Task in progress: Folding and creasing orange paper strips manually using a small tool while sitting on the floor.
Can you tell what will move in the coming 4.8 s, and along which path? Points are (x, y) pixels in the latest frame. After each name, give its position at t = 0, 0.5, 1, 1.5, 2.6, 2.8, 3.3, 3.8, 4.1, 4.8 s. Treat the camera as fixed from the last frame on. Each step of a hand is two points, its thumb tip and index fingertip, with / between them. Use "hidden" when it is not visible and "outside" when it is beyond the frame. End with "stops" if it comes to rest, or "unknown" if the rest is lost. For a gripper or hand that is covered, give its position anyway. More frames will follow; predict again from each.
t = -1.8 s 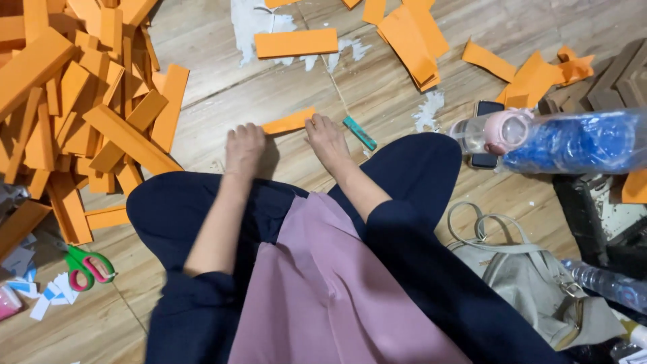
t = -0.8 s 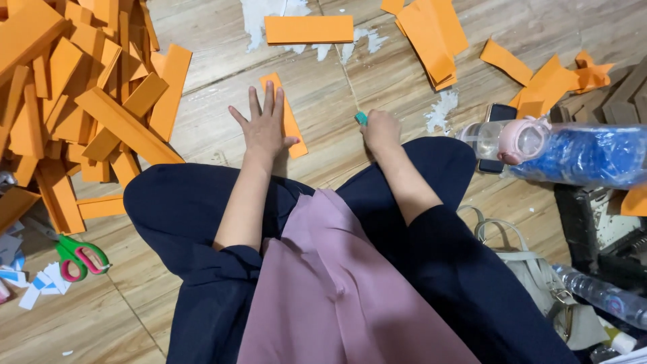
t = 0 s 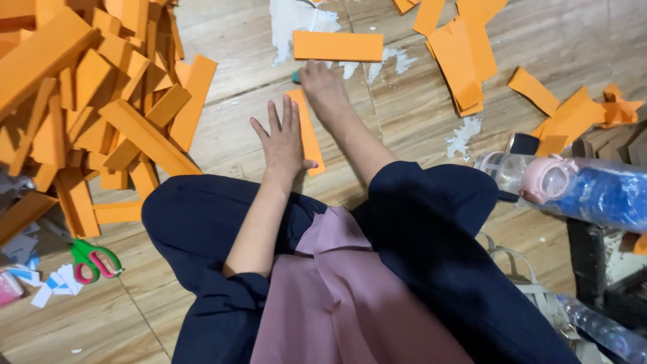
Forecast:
orange paper strip: (306, 131) (306, 129) (305, 130) (306, 132) (151, 58) (40, 85) stops
small teal tool: (308, 77) (334, 164) (336, 169) (331, 84) (438, 137) stops
orange paper strip: (339, 47) (339, 47) (339, 47) (339, 47) (339, 47) (339, 47) (339, 47) (346, 42) (347, 40) (352, 35)
left hand: (317, 167)/(293, 103) (312, 174)/(297, 107) (317, 178)/(299, 119) (314, 175)/(296, 114) (91, 90)/(110, 79) (26, 153)/outside (288, 88)/(290, 58) (307, 61)/(308, 54) (311, 52)/(308, 52) (309, 47)/(308, 44)
right hand: (311, 77)/(309, 76) (336, 164)/(331, 163) (336, 170)/(333, 168) (304, 89)/(304, 90) (362, 163)/(361, 142) (354, 158)/(355, 136) (306, 149)/(311, 112) (312, 142)/(314, 109) stops

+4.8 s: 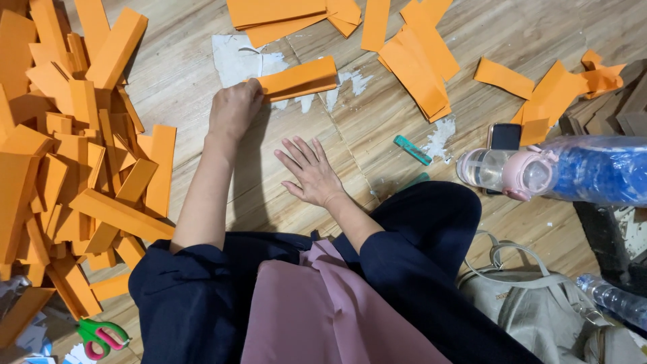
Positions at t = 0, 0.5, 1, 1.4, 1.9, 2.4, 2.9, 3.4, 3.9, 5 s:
orange paper strip: (296, 77) (293, 115) (301, 187) (298, 189) (296, 173) (294, 174) (295, 168) (295, 167) (294, 171) (299, 167)
left hand: (258, 97)/(256, 94) (254, 128)/(251, 132) (273, 200)/(273, 201) (271, 194)/(268, 198) (275, 191)/(270, 194) (272, 191)/(270, 195) (270, 187)/(267, 189) (267, 186)/(266, 188) (272, 190)/(264, 181) (305, 171)/(302, 174)
right hand: (281, 184)/(276, 153) (283, 162)/(285, 141) (297, 184)/(291, 181) (292, 188)/(296, 187) (292, 186)/(299, 185) (289, 183)/(293, 182) (291, 173)/(292, 173) (291, 174)/(294, 171) (296, 178)/(300, 174) (314, 164)/(315, 164)

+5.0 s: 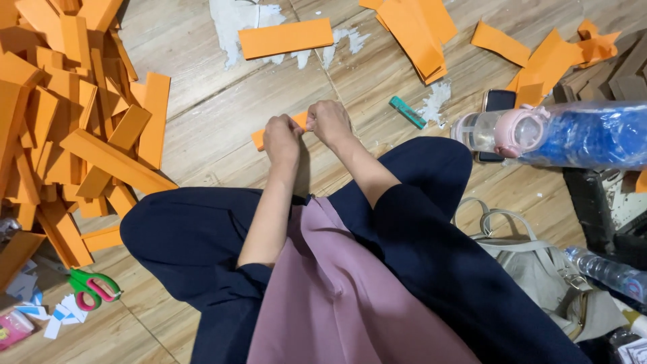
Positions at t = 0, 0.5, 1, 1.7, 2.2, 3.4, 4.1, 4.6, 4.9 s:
small teal tool: (407, 112) (407, 112) (407, 112) (407, 112) (407, 112) (407, 112) (385, 95) (299, 134) (290, 136)
orange paper strip: (294, 125) (298, 125) (300, 124) (300, 123) (294, 126) (269, 134) (276, 132) (273, 132) (270, 130)
left hand: (300, 129)/(297, 131) (300, 130)/(297, 132) (307, 128)/(302, 130) (310, 126)/(303, 129) (302, 134)/(299, 134) (284, 147)/(274, 114) (291, 160)/(271, 106) (288, 160)/(261, 104) (287, 159)/(258, 103)
right hand: (310, 124)/(311, 124) (320, 121)/(322, 121) (326, 120)/(327, 119) (333, 112)/(339, 107) (319, 133)/(321, 132) (289, 160)/(287, 158) (387, 99)/(386, 102) (296, 141)/(295, 130) (290, 140)/(290, 137)

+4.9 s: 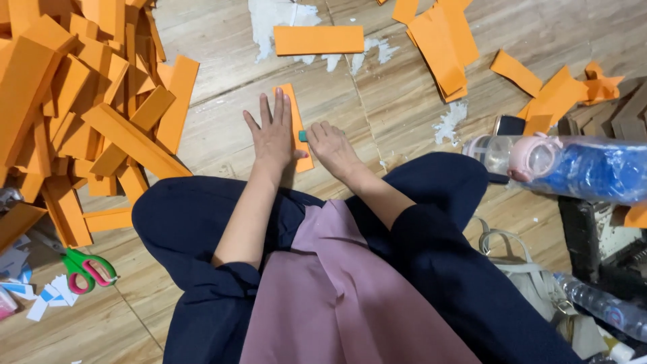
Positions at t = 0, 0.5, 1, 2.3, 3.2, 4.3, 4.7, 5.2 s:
small teal tool: (313, 135) (298, 67) (318, 133) (317, 87) (334, 169) (398, 137) stops
orange paper strip: (294, 127) (297, 128) (296, 125) (295, 128) (290, 116) (190, 64) (62, 115) (62, 115)
left hand: (306, 158)/(286, 99) (305, 164)/(286, 96) (303, 163)/(283, 98) (302, 162)/(284, 113) (303, 163)/(281, 113) (157, 88)/(149, 98) (78, 132)/(84, 90) (288, 58)/(287, 48)
right hand: (312, 139)/(312, 137) (307, 73)/(298, 68) (313, 135)/(311, 136) (291, 93)/(293, 96) (334, 173)/(324, 169) (358, 146)/(359, 125) (346, 144)/(346, 124) (308, 127)/(313, 90)

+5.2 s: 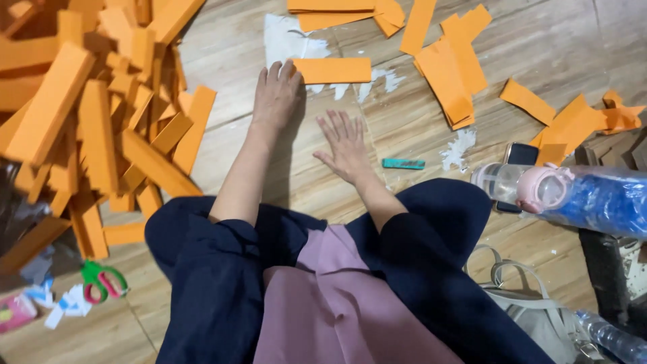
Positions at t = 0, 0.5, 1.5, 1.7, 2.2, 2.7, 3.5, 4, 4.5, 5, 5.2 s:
orange paper strip: (332, 70) (330, 69) (333, 68) (333, 67) (333, 53) (315, 149) (315, 157) (318, 148) (323, 174) (316, 169) (316, 166)
left hand: (296, 89)/(295, 81) (297, 83)/(294, 82) (303, 81)/(300, 81) (303, 81)/(298, 81) (298, 53)/(297, 53) (291, 154)/(291, 152) (288, 162)/(286, 162) (290, 162)/(285, 167) (286, 181)/(285, 192) (292, 183)/(293, 169) (298, 176)/(295, 173)
right hand: (314, 153)/(319, 119) (315, 148)/(318, 115) (316, 146)/(319, 113) (316, 145)/(319, 112) (317, 142)/(323, 109) (322, 148)/(318, 144) (313, 156)/(311, 157) (313, 164)/(318, 159) (335, 176)/(339, 173) (336, 164)/(338, 162) (341, 163)/(338, 160)

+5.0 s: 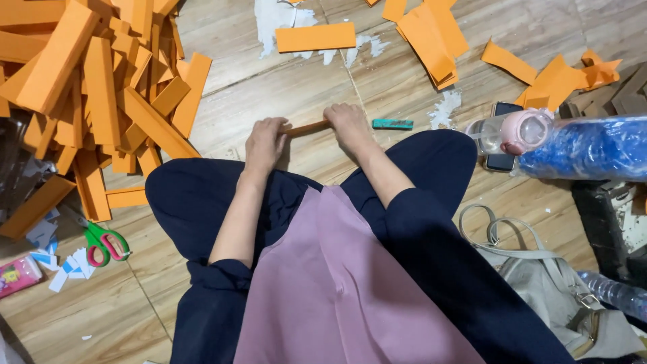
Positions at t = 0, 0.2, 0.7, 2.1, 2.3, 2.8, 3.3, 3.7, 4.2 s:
orange paper strip: (308, 127) (308, 125) (302, 117) (303, 117) (304, 118) (303, 124) (306, 126) (310, 127) (346, 51)
left hand: (285, 137)/(285, 122) (291, 133)/(288, 130) (284, 131)/(287, 125) (275, 129)/(275, 123) (277, 130)/(276, 125) (285, 134)/(284, 125) (291, 147)/(287, 122) (297, 147)/(290, 113) (281, 131)/(279, 114)
right hand: (327, 122)/(328, 120) (332, 121)/(329, 118) (312, 136)/(305, 101) (331, 110)/(338, 99) (332, 107)/(339, 96) (300, 131)/(297, 106) (299, 140)/(298, 121) (299, 140)/(298, 118) (334, 62)/(351, 48)

